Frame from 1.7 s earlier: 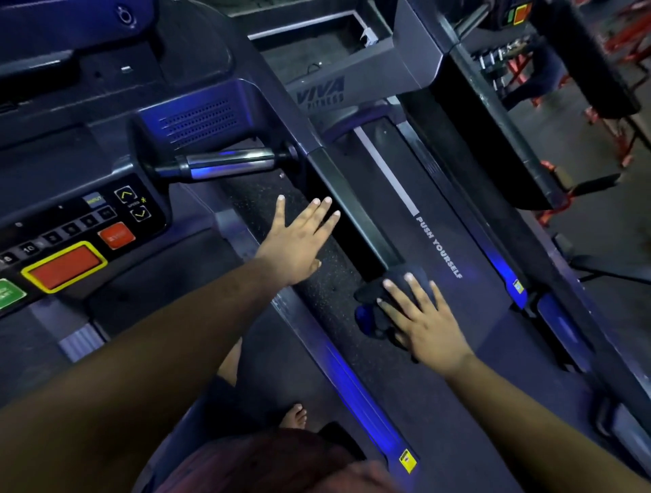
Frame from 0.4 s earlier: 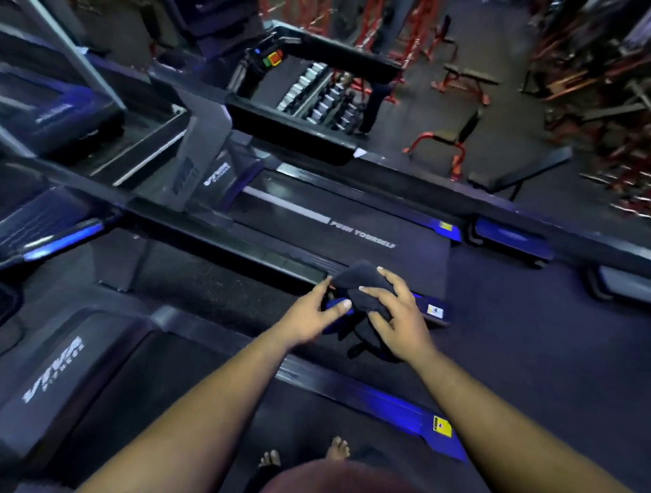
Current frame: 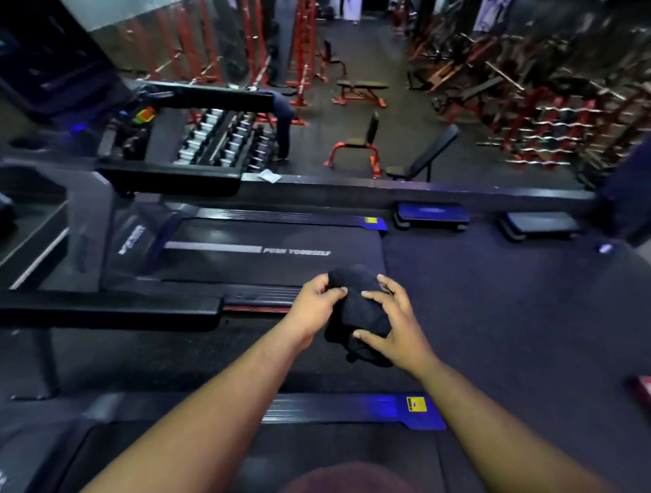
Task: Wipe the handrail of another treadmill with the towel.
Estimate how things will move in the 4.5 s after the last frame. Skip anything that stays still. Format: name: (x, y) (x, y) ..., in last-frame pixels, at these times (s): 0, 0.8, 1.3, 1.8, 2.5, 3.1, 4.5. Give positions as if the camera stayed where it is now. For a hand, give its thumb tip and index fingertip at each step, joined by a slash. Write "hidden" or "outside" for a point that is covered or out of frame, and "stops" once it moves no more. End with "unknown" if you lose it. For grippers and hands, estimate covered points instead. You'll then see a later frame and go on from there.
blue and black towel: (358, 310) (613, 343) outside outside outside (599, 286) (439, 233)
left hand: (352, 294)/(360, 285) (637, 319)/(645, 321) outside outside outside (606, 283)/(601, 273) (438, 243)/(434, 241)
right hand: (365, 335)/(372, 294) (627, 341)/(638, 315) outside outside outside (622, 265)/(610, 278) (432, 190)/(419, 200)

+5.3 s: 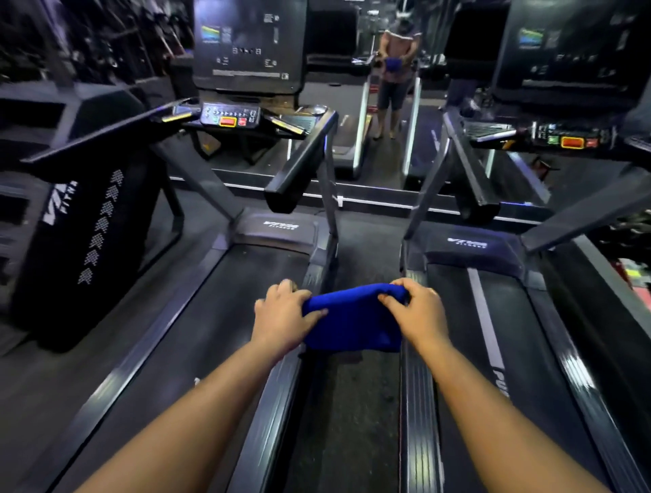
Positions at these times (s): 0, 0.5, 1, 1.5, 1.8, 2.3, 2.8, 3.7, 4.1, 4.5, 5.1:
blue and black towel: (353, 319) (319, 228) (280, 184) (289, 175) (290, 175) (301, 183) (294, 175) (289, 186) (294, 169) (306, 150) (308, 154)
left hand: (324, 311)/(311, 304) (298, 230)/(290, 227) (267, 168)/(260, 169) (281, 161)/(269, 154) (285, 159)/(271, 157) (290, 164)/(275, 158) (294, 165)/(274, 156) (294, 163)/(277, 158) (301, 153)/(281, 149) (314, 148)/(296, 141) (318, 149)/(299, 145)
right hand: (381, 298)/(389, 292) (339, 198)/(349, 194) (266, 166)/(280, 158) (288, 168)/(297, 162) (297, 160)/(305, 157) (298, 168)/(307, 182) (291, 167)/(304, 163) (289, 169)/(300, 175) (290, 161)/(305, 157) (303, 144)/(313, 142) (309, 144)/(319, 146)

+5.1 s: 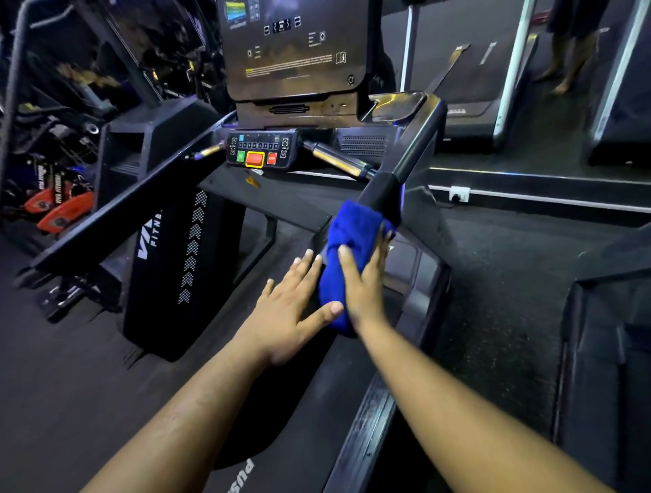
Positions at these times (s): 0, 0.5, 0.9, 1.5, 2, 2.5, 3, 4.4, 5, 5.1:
blue and black towel: (349, 256) (346, 249) (339, 253) (369, 258) (341, 261) (290, 317) (207, 491) outside outside outside
left hand: (338, 306)/(320, 256) (339, 306)/(321, 253) (335, 304)/(309, 248) (337, 307)/(319, 252) (330, 301)/(303, 245) (245, 387)/(229, 312) (196, 466)/(233, 407) outside outside outside
right hand: (348, 244)/(380, 226) (342, 226)/(382, 209) (334, 240)/(346, 215) (359, 239)/(365, 237) (338, 242)/(351, 214) (280, 302)/(291, 272) (214, 492)/(218, 413) outside outside outside

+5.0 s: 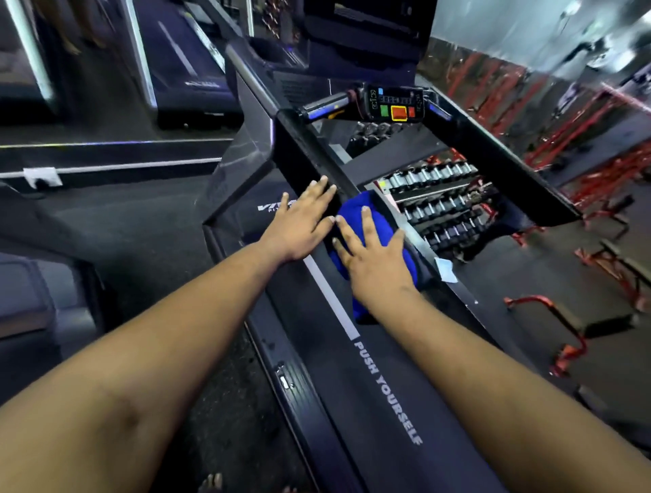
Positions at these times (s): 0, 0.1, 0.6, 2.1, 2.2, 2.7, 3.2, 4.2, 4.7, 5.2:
blue and black towel: (371, 252) (381, 272) (368, 255) (304, 149) (307, 146) (305, 149) (289, 125) (329, 196) (357, 208) (367, 231)
left hand: (330, 219)/(331, 187) (329, 223)/(332, 190) (315, 213)/(323, 175) (302, 126)/(339, 121) (303, 128)/(341, 124) (298, 110)/(337, 114) (251, 79)/(303, 81) (286, 132)/(345, 155) (298, 159)/(359, 172) (301, 166)/(356, 181)
right hand: (354, 274)/(339, 237) (368, 291)/(354, 254) (363, 263)/(360, 215) (291, 149)/(322, 120) (292, 146)/(323, 118) (303, 138)/(332, 131) (290, 119)/(317, 122) (330, 181)/(340, 213) (362, 192)/(386, 201) (375, 221)/(397, 247)

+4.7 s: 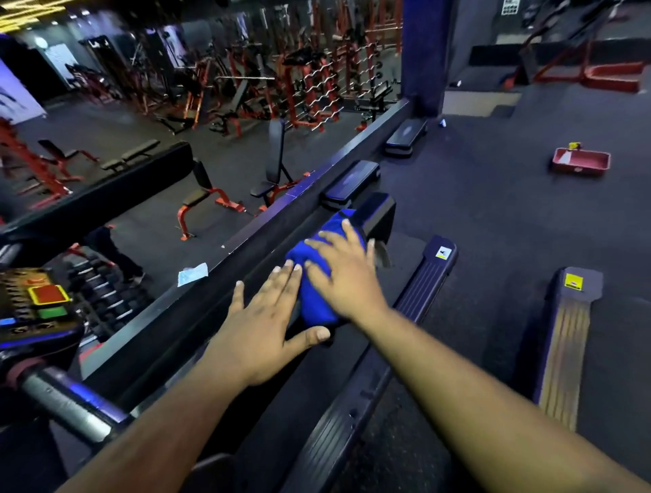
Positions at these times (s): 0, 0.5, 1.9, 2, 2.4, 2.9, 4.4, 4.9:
blue and black towel: (325, 266) (347, 252) (343, 237) (312, 277) (238, 362) outside outside outside
left hand: (324, 328)/(296, 264) (324, 326)/(303, 267) (295, 363)/(258, 288) (267, 397)/(225, 316) outside/(95, 434) outside outside outside
right hand: (309, 262)/(306, 241) (338, 244)/(367, 216) (332, 238)/(335, 221) (296, 273)/(299, 254) (218, 366)/(228, 327) outside outside outside

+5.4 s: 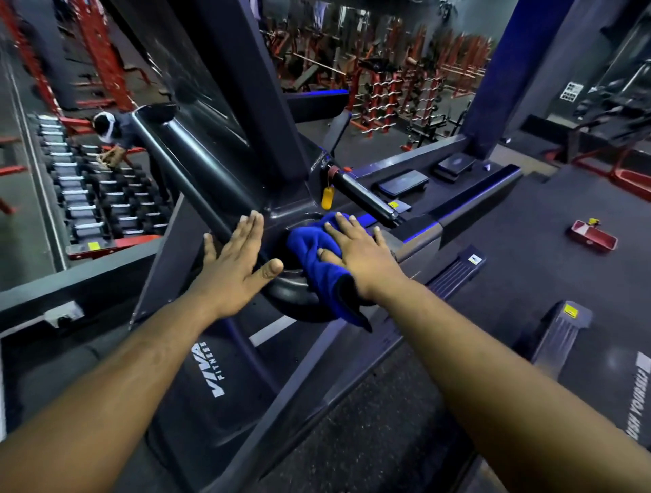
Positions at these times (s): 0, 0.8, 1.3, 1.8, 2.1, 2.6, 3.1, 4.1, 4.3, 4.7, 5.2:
blue and black towel: (328, 266) (283, 287) (323, 240) (315, 256) (304, 289) (300, 286) (339, 256) (354, 261) (398, 239) (414, 227) (383, 226)
left hand: (280, 264)/(259, 212) (244, 240)/(254, 209) (261, 245)/(258, 210) (264, 250)/(255, 210) (264, 247)/(256, 208) (249, 231)/(252, 204) (248, 229)/(254, 203) (354, 271)/(326, 208) (392, 267)/(357, 208) (427, 249)/(383, 199) (426, 243)/(374, 196)
right hand: (320, 252)/(328, 224) (253, 257)/(282, 262) (309, 237)/(307, 212) (299, 244)/(303, 222) (286, 277)/(300, 260) (278, 265)/(306, 271) (330, 245)/(322, 212) (370, 262)/(377, 229) (384, 244)/(392, 220) (407, 220)/(412, 203) (378, 212)/(375, 185)

